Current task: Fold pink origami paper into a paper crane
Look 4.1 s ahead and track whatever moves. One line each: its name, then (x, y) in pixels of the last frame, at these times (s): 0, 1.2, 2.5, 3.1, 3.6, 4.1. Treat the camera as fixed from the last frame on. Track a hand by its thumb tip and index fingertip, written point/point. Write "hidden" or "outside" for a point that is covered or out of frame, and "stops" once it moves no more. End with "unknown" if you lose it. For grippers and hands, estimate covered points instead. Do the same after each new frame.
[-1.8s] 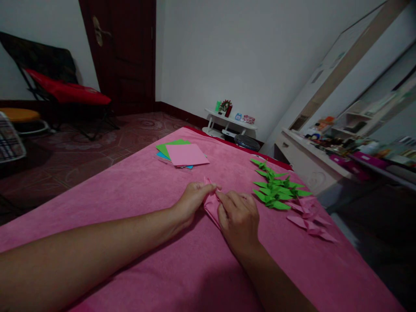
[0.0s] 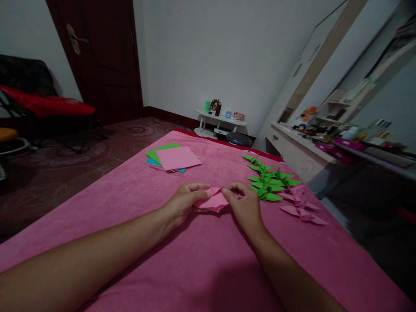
partly folded pink origami paper: (214, 200) (216, 209) (212, 209) (210, 210) (211, 207) (208, 210)
left hand: (213, 195)/(212, 187) (219, 196)/(215, 198) (217, 194)/(217, 198) (215, 194)/(213, 199) (217, 193)/(214, 198) (218, 193)/(218, 198)
right hand: (224, 190)/(225, 194) (225, 197)/(224, 192) (223, 194)/(222, 192) (220, 193)/(219, 197) (224, 193)/(221, 196) (222, 195)/(217, 196)

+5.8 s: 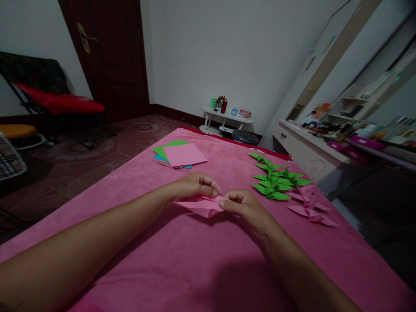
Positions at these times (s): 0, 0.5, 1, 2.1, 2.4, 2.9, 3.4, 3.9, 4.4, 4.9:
partly folded pink origami paper: (205, 206) (230, 175) (228, 178) (219, 179) (220, 178) (220, 179) (216, 185) (216, 186) (216, 187) (223, 183)
left hand: (221, 194)/(222, 195) (220, 184)/(218, 158) (225, 188)/(224, 190) (219, 183)/(214, 186) (217, 182)/(213, 184) (216, 180)/(210, 170) (215, 181)/(207, 165) (214, 183)/(209, 166) (216, 185)/(210, 166) (217, 192)/(215, 169)
right hand: (220, 201)/(223, 209) (242, 181)/(242, 191) (237, 184)/(235, 194) (230, 188)/(233, 188) (231, 189)/(236, 183) (229, 190)/(234, 184) (220, 201)/(220, 197) (218, 208)/(217, 202) (218, 204)/(215, 197) (220, 199)/(218, 192)

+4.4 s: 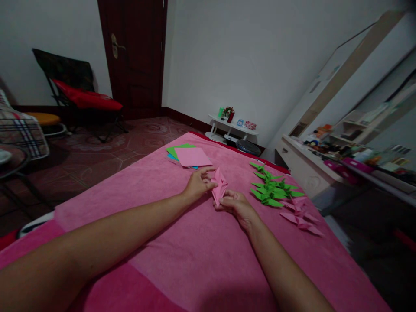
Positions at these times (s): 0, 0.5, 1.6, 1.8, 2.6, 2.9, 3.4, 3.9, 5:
partly folded pink origami paper: (219, 186) (225, 183) (225, 190) (225, 190) (223, 198) (223, 199) (222, 201) (223, 201) (226, 206)
left hand: (220, 184)/(216, 169) (220, 190)/(219, 171) (223, 194)/(220, 178) (223, 195)/(220, 178) (218, 189)/(225, 183) (221, 201)/(226, 189) (222, 202)/(218, 201) unknown
right hand: (220, 200)/(217, 195) (222, 196)/(220, 192) (234, 185)/(232, 189) (234, 185)/(234, 192) (226, 202)/(227, 202) (224, 202)/(226, 203) (225, 204)/(229, 205) (225, 203)/(230, 204) (236, 206)/(224, 206)

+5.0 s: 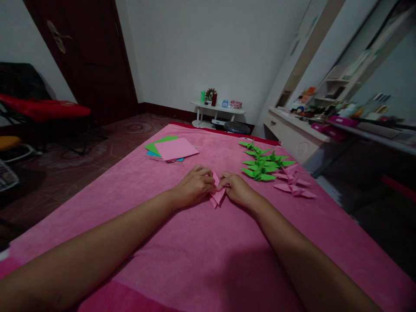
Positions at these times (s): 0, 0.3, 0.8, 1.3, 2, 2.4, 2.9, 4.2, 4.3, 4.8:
partly folded pink origami paper: (217, 192) (217, 192) (215, 189) (213, 190) (215, 187) (215, 188) (214, 193) (215, 186) (215, 185) (226, 174)
left hand: (214, 194)/(215, 193) (213, 194)/(214, 193) (210, 192)/(213, 192) (209, 193)/(212, 192) (214, 195)/(214, 194) (213, 197)/(214, 196) (212, 198)/(211, 198) (213, 198)/(208, 198) (213, 197)/(208, 197) (206, 175)/(212, 174)
right hand: (227, 189)/(216, 193) (227, 191)/(216, 194) (220, 190)/(214, 191) (219, 190)/(214, 193) (221, 193)/(217, 196) (222, 196)/(216, 199) (222, 202)/(217, 200) unknown

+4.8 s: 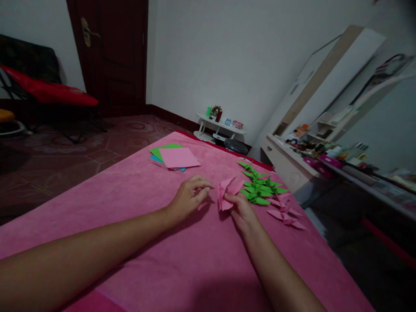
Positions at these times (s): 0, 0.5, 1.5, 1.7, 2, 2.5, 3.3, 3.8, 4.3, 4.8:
partly folded pink origami paper: (227, 192) (221, 199) (220, 201) (220, 199) (221, 200) (221, 202) (219, 205) (219, 206) stops
left hand: (210, 191)/(215, 191) (214, 188)/(214, 198) (213, 191)/(216, 198) (212, 192)/(216, 199) (212, 194)/(216, 200) (213, 197)/(215, 201) (215, 197)/(215, 204) (214, 195)/(216, 204) (214, 194)/(214, 205) (214, 195)/(213, 205)
right hand: (224, 197)/(224, 193) (220, 201)/(217, 192) (217, 199)/(216, 192) (217, 198)/(218, 193) (217, 199)/(218, 195) (217, 203)/(216, 196) (212, 204)/(213, 199) stops

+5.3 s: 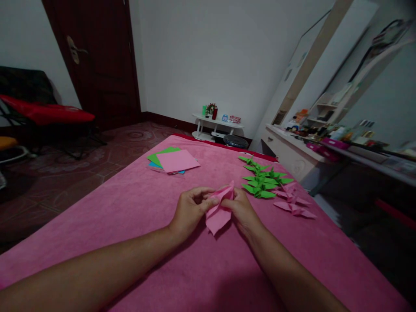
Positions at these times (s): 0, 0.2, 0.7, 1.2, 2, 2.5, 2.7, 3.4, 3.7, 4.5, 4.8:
partly folded pink origami paper: (219, 211) (218, 212) (217, 211) (218, 212) (218, 213) (215, 214) (218, 219) (206, 186) (206, 191) (207, 193) (200, 186)
left hand: (220, 201)/(219, 195) (220, 201)/(220, 196) (217, 200)/(218, 198) (217, 200)/(219, 201) (217, 201)/(220, 199) (216, 199)/(218, 199) (220, 204)/(218, 211) (207, 187)/(207, 194) (206, 192)/(209, 192) (211, 199)/(209, 195) (206, 192)/(202, 188)
right hand: (219, 203)/(219, 195) (219, 204)/(219, 196) (218, 200)/(218, 197) (226, 191)/(227, 191) (229, 191)/(229, 187) (223, 193)/(223, 190) (222, 194)/(224, 197) (216, 191)/(221, 197) (215, 197)/(221, 192) (219, 202)/(220, 203) (223, 190)/(221, 195)

